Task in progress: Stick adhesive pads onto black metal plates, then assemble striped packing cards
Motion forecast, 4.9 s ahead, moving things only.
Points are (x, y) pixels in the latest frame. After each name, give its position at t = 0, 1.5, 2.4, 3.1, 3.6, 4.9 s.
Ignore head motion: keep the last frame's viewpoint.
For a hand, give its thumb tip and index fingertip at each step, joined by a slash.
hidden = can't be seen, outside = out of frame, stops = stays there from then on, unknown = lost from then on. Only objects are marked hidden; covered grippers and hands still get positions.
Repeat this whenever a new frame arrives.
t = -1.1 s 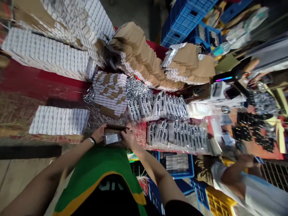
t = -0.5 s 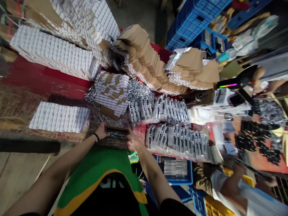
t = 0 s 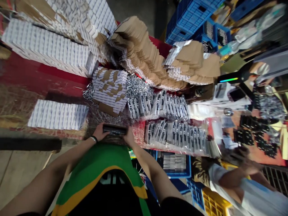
striped cardboard box: (115, 131) (116, 132) (117, 135) (88, 113) (90, 119) (90, 119)
striped cardboard box: hidden hidden hidden (108, 101) (113, 127) (125, 126)
left hand: (109, 132)/(106, 124) (106, 132)/(106, 122) (114, 140)/(118, 129) (92, 113)/(82, 104) (104, 126)/(105, 117) (117, 127)/(119, 126)
right hand: (122, 135)/(126, 126) (125, 135)/(124, 133) (120, 140)/(120, 129) (114, 108)/(126, 98) (124, 129)/(126, 121) (119, 130)/(121, 126)

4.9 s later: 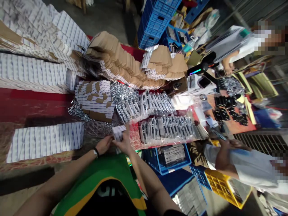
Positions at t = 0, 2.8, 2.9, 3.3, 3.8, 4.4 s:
striped cardboard box: (118, 133) (119, 146) (118, 148) (119, 148) (120, 146) (123, 141)
left hand: (111, 135)/(113, 134) (110, 143)/(115, 137) (113, 146)/(117, 138) (117, 148)/(119, 141) (116, 148)/(119, 138) (119, 145)/(120, 137)
right hand: (114, 139)/(115, 134) (132, 145)/(123, 137) (130, 149)/(123, 139) (126, 145)/(121, 136) stops

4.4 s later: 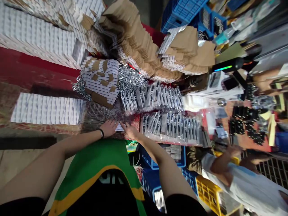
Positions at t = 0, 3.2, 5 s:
striped cardboard box: (120, 127) (45, 104) (45, 104)
striped cardboard box: hidden (84, 140) (103, 123)
left hand: (116, 130)/(119, 123) (75, 139)/(79, 140) (95, 124)/(97, 118)
right hand: (123, 132)/(121, 122) (97, 130)/(93, 134) unknown

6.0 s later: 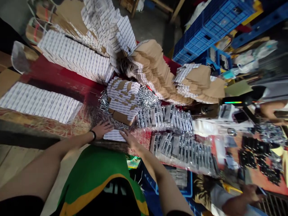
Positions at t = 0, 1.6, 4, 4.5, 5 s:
striped cardboard box: (115, 136) (81, 115) stops
striped cardboard box: hidden (121, 121) (120, 135) (120, 135) (119, 138)
left hand: (108, 137)/(114, 130) (112, 118)/(113, 115) (112, 136)/(114, 129) (112, 136)/(117, 130) (110, 137)/(116, 131)

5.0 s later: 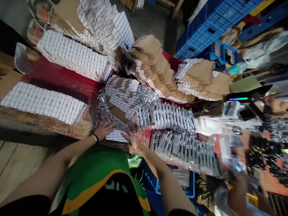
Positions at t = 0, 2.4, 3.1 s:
striped cardboard box: (117, 136) (87, 115) (87, 115)
left hand: (109, 135)/(115, 129) (100, 143)/(102, 132) (100, 147)/(103, 145)
right hand: (125, 142)/(123, 133) (123, 140)/(121, 141) (115, 144)/(115, 139)

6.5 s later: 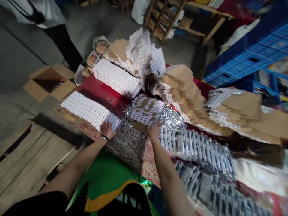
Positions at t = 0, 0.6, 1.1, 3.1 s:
striped cardboard box: (143, 121) (139, 153) (129, 168) (142, 153)
left hand: (116, 130)/(112, 124) (132, 147)/(135, 138) (123, 168)/(126, 163) (135, 152)/(141, 141)
right hand: (148, 126)/(161, 120) (147, 156)/(146, 147) (134, 172)/(133, 164) (152, 154)/(151, 151)

